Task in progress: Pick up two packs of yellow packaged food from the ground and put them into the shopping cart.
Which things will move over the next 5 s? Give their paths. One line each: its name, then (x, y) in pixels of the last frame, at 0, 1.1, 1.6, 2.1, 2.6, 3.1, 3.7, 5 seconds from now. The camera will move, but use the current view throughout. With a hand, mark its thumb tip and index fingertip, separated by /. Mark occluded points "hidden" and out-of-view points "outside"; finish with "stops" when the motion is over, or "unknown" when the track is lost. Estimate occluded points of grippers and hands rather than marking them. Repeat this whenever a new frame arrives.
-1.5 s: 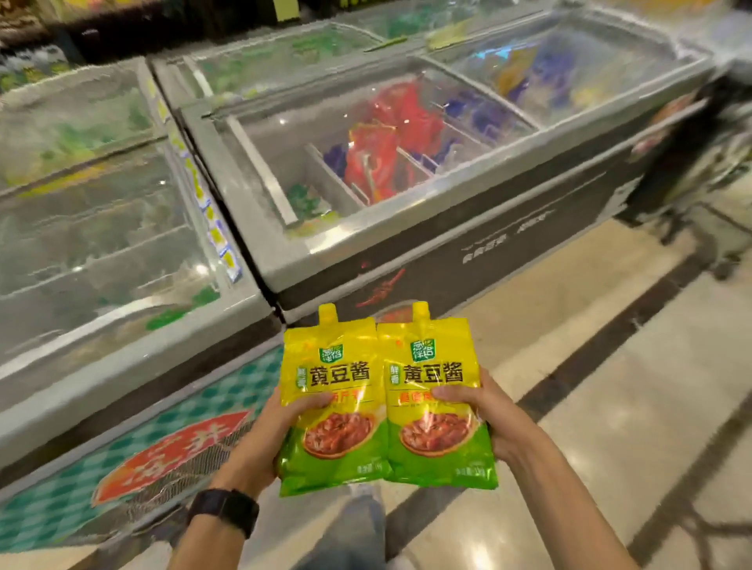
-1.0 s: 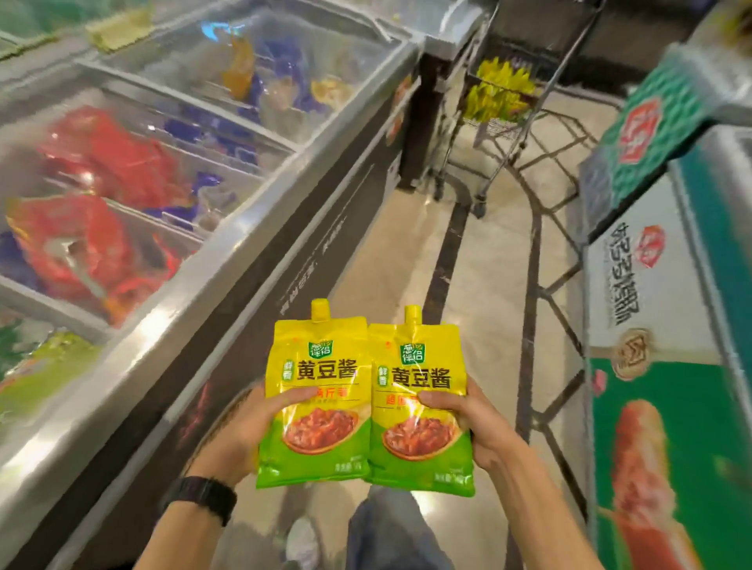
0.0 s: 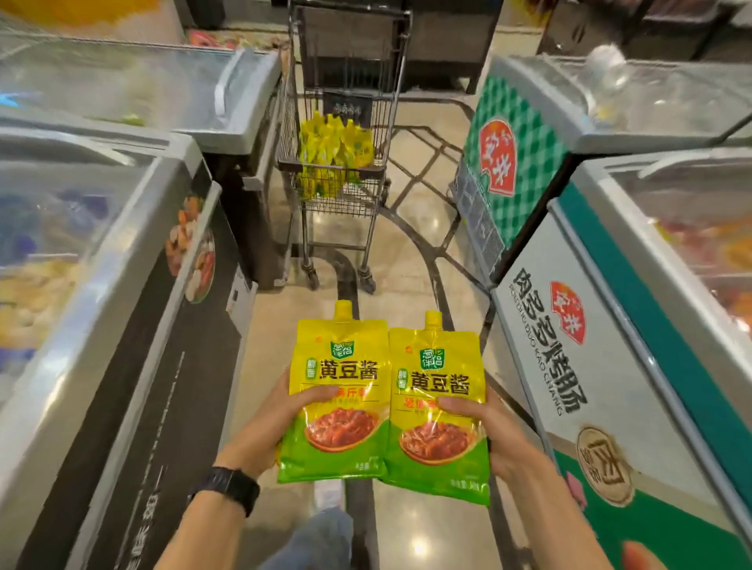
yellow-green soybean paste pouch: (336, 400) (361, 153) (314, 157) (313, 196) (310, 195) (310, 201) (310, 201) hidden
yellow-green soybean paste pouch: (436, 411) (414, 110) (358, 104) (347, 162) (349, 159) (358, 153) (358, 153) hidden
left hand: (344, 399)/(337, 364) (378, 104)/(354, 118) (328, 107)/(299, 132) (315, 166)/(306, 166) (314, 169)/(309, 166) (335, 156)/(311, 158) (334, 125)/(307, 124) (633, 300)/(689, 334)
right hand: (439, 420)/(433, 375) (414, 105)/(413, 103) (358, 100)/(351, 97) (352, 158)/(346, 156) (352, 152)/(350, 152) (361, 137)/(353, 133) (330, 106)/(301, 94) (528, 291)/(527, 326)

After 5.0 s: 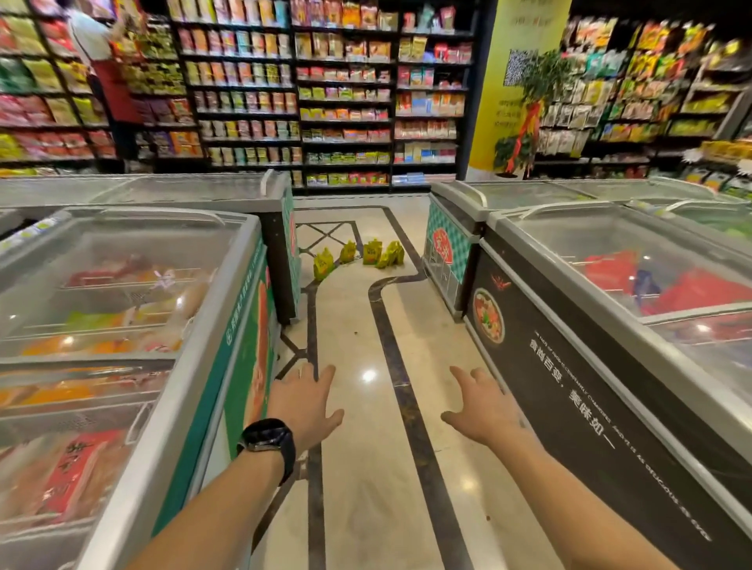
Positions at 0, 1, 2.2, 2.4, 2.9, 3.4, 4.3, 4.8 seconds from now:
left hand: (345, 405)/(331, 363) (333, 237)/(324, 228) (328, 190)/(322, 188) (328, 193)/(321, 191) (325, 232)/(315, 235) (324, 266)/(314, 262) (322, 269)/(316, 270) (323, 270)/(319, 270)
right hand: (439, 412)/(452, 364) (374, 238)/(382, 227) (355, 188)/(358, 184) (354, 189)/(357, 185) (338, 225)/(342, 225) (318, 256)/(326, 256) (318, 263)/(319, 267) (329, 261)/(327, 263)

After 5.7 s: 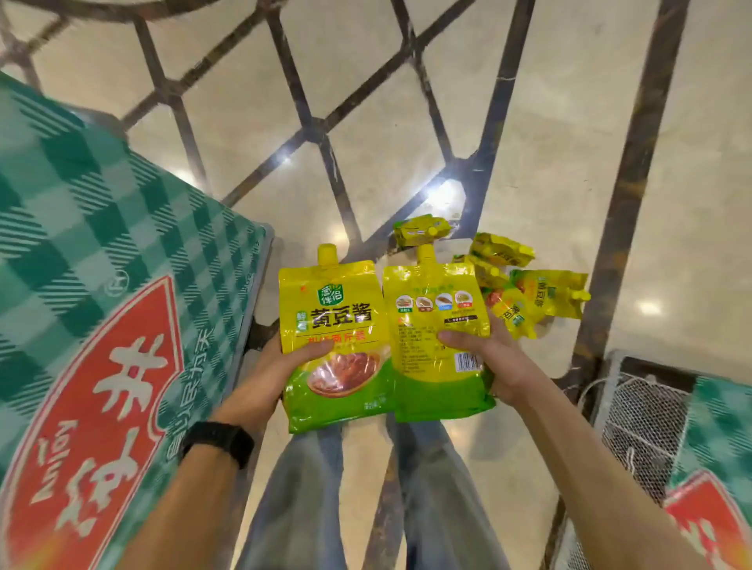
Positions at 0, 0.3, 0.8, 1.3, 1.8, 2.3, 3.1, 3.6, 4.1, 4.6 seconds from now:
yellow-green soybean paste pouch: (335, 344) (358, 446) outside outside outside outside hidden hidden hidden outside
yellow-green soybean paste pouch: (437, 340) (575, 505) hidden hidden hidden hidden hidden hidden hidden hidden
left hand: (339, 350)/(330, 319) (357, 535)/(373, 374) unknown
right hand: (438, 342)/(445, 308) (577, 505)/(587, 399) outside unknown

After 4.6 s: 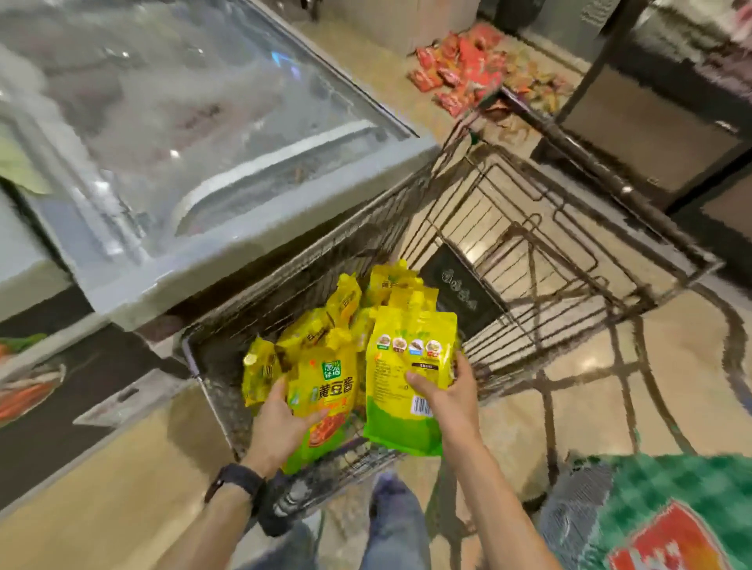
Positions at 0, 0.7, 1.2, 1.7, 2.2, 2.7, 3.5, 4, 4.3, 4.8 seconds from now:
yellow-green soybean paste pouch: (321, 400) (328, 402) (324, 428) (324, 428) hidden hidden hidden hidden hidden hidden
yellow-green soybean paste pouch: (409, 378) (404, 324) (422, 342) (422, 342) hidden hidden hidden hidden hidden hidden
left hand: (335, 408)/(299, 376) (328, 422)/(309, 402) (308, 432)/(267, 404) outside unknown
right hand: (401, 376)/(433, 349) (408, 353)/(420, 325) (386, 398)/(380, 342) (226, 471)/(164, 423) outside unknown

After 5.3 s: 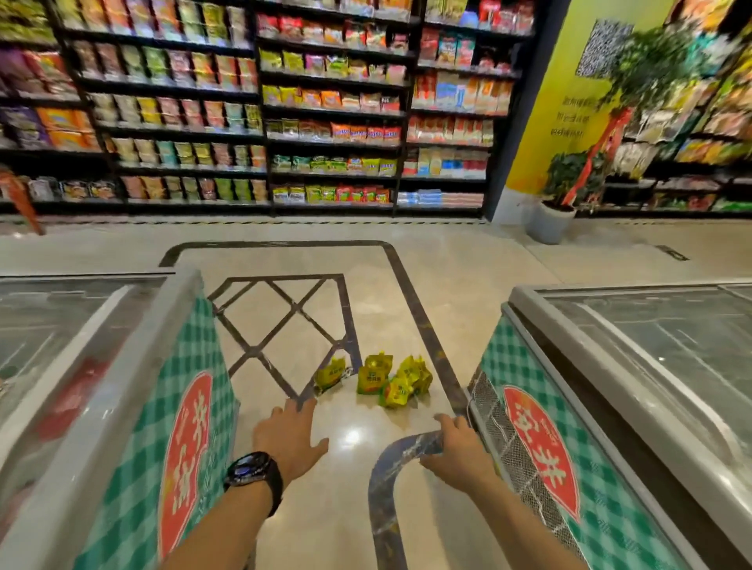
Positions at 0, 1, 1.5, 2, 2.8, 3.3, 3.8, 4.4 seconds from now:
yellow-green soybean paste pouch: (330, 374) (330, 374) (332, 370) (330, 376) (348, 316) (362, 279) (441, 326) (617, 518)
yellow-green soybean paste pouch: (372, 378) (372, 378) (367, 381) (358, 386) (383, 331) (403, 296) (462, 377) outside
left hand: (331, 435)/(313, 398) (336, 362)/(325, 350) (335, 376)/(331, 365) (335, 379)/(325, 371) (353, 306)/(348, 315) (362, 268)/(366, 275) (442, 324)/(456, 320) (617, 520)/(656, 530)
right hand: (421, 455)/(435, 416) (382, 364)/(388, 352) (363, 385)/(366, 374) (356, 386)/(358, 378) (378, 320)/(380, 326) (391, 277)/(407, 290) (456, 350)/(473, 371) outside

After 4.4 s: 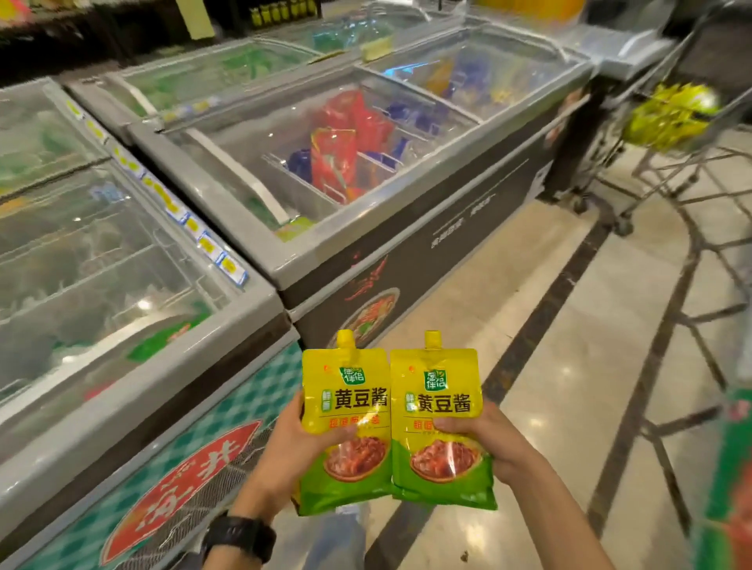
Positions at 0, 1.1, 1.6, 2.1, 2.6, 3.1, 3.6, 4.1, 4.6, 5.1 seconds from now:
yellow-green soybean paste pouch: (345, 428) (611, 192) (683, 135) (714, 112) (727, 75) (694, 68) (675, 92) (674, 101) (683, 100) (683, 100)
yellow-green soybean paste pouch: (439, 425) (662, 228) (728, 160) outside outside (751, 63) (691, 112) (694, 118) (721, 90) hidden
left hand: (359, 432)/(340, 394) (626, 189)/(603, 195) (685, 141)/(685, 133) (717, 115)/(711, 111) (740, 73)/(716, 81) (699, 71)/(682, 67) (681, 96)/(668, 95) (683, 104)/(664, 105) (689, 71)/(674, 70) (695, 53)/(680, 48)
right hand: (430, 435)/(426, 405) (656, 223)/(659, 224) (725, 151)/(731, 155) outside outside (747, 63)/(749, 65) (696, 106)/(695, 111) (702, 111)/(695, 113) (705, 76)/(695, 71) (690, 56)/(674, 44)

